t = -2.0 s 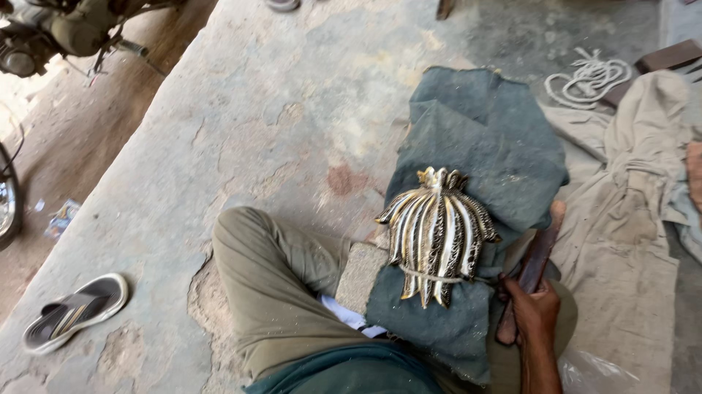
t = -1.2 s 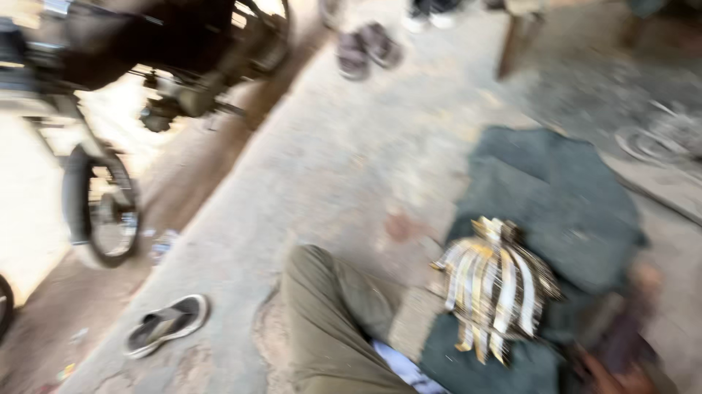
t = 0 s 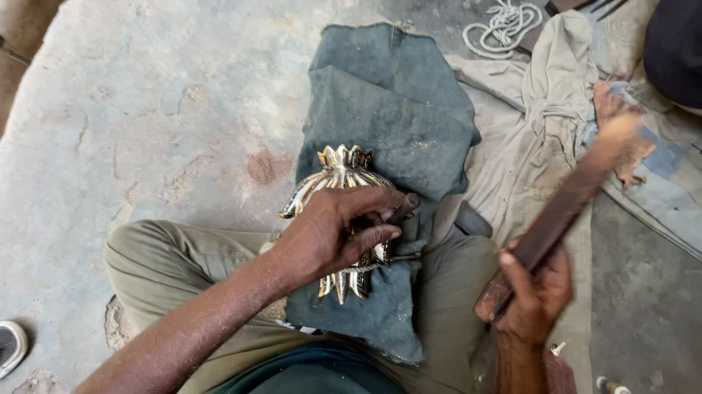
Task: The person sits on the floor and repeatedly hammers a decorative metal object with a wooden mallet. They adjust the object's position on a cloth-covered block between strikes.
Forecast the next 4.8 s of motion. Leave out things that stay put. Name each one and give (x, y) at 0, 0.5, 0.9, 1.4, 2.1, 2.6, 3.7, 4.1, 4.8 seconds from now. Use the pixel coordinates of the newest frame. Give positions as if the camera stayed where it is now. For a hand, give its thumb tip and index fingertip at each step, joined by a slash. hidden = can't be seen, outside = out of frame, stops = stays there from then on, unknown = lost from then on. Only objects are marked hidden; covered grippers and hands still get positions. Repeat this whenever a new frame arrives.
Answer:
wooden mallet stick: (562, 213) (633, 274) (530, 263) (505, 276) (513, 278) (535, 282) (559, 290) (517, 288) (663, 300)
small metal chisel: (397, 213) (407, 215) (410, 225) (411, 231) (416, 239) (416, 243) (419, 243) (419, 240) (403, 214)
left hand: (393, 237)/(399, 207) (401, 241)/(410, 212) (401, 248)/(420, 213) (404, 252)/(424, 215) (405, 258)/(425, 223) (405, 260)/(427, 230) (404, 259)/(427, 228) (407, 259)/(430, 225) (401, 238)/(394, 214)
right hand: (508, 255)/(533, 233) (535, 312)/(564, 279) (516, 330)/(539, 299) (521, 330)/(545, 303) (509, 330)/(533, 307) (517, 334)/(542, 316) (522, 331)/(547, 318) (510, 341)/(532, 321) (576, 342)/(608, 292)

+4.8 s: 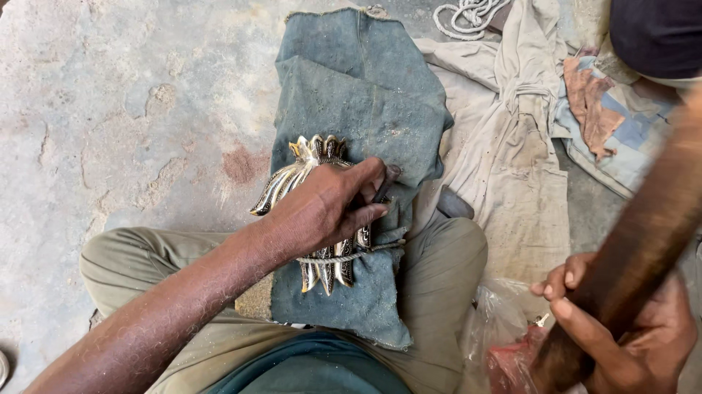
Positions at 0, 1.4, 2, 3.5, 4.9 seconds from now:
wooden mallet stick: (634, 252) (484, 220) (550, 204) (591, 189) (524, 206)
small metal chisel: (383, 188) (397, 194) (399, 194) (392, 183) (409, 192)
left hand: (383, 213)/(374, 189) (384, 214)/(399, 184) (389, 215)/(409, 189) (388, 206)/(383, 184) (391, 212)/(412, 182)
right hand: (555, 300)/(583, 250) (520, 271)/(529, 235) (513, 263)/(525, 237) (535, 256)/(549, 235) (519, 258)/(520, 228)

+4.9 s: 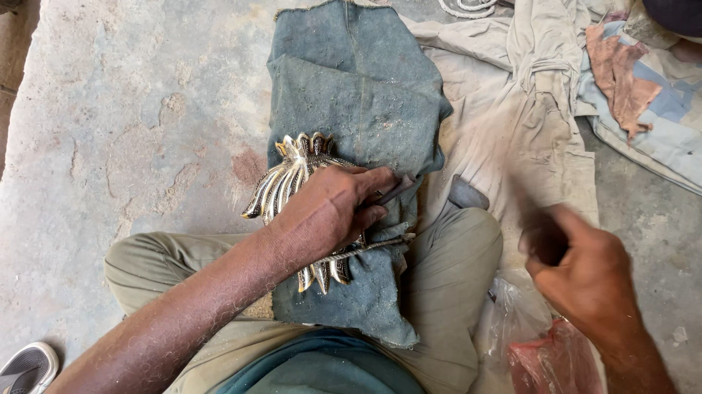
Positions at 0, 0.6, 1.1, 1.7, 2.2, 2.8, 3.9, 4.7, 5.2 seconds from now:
wooden mallet stick: (521, 197) (504, 222) (452, 288) (490, 221) (587, 190) (503, 177) hidden hidden hidden
small metal chisel: (394, 193) (401, 206) (247, 244) (311, 205) (343, 198) (352, 203) (274, 208) (297, 224) (270, 216)
petal-shaped metal ornament: (307, 208) (307, 208) (307, 208) (307, 208) (307, 208) (307, 208) (335, 204) (343, 211) (340, 209)
left hand: (378, 214)/(396, 183) (391, 221)/(408, 191) (265, 258)/(257, 247) (316, 230)/(312, 202) (337, 224)/(340, 194) (343, 226)/(357, 190) (284, 213)/(282, 190) (305, 221)/(299, 220) (275, 224)/(279, 206)
right hand: (521, 252)/(519, 220) (536, 284)/(542, 247) (460, 320)/(459, 269) (487, 259)/(500, 235) (496, 246)/(517, 205) (522, 239)/(525, 213) (387, 292)/(416, 234) (415, 275)/(430, 241) (493, 266)/(505, 244)

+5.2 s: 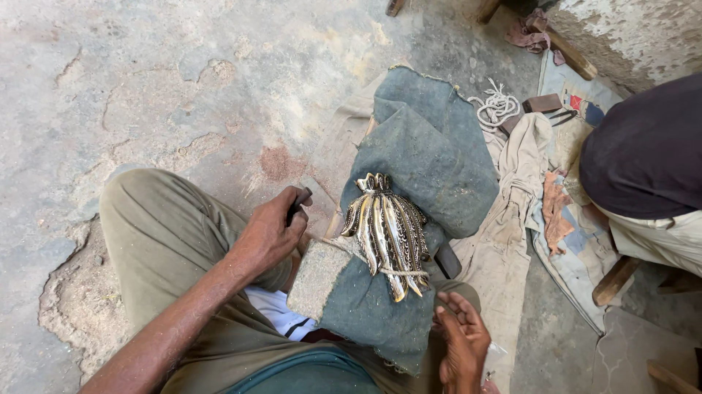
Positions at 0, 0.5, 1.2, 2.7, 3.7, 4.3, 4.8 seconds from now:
wooden mallet stick: hidden hidden (477, 284) (543, 177) (475, 202) (475, 213) (486, 214)
small metal chisel: (296, 205) (339, 161) (380, 169) (373, 166) (379, 173) (383, 180) (383, 184)
left hand: (302, 214)/(307, 198) (342, 180)/(346, 170) (370, 191)/(384, 162) (370, 189)/(375, 167) (370, 194)/(385, 167) (372, 199)/(392, 171) (371, 204)/(396, 175)
right hand: (442, 310)/(452, 296) (397, 285)/(404, 271) (471, 283)/(463, 283) (513, 192)/(540, 166) (513, 244)/(503, 227) (511, 257)/(508, 229) (536, 264)/(524, 227)

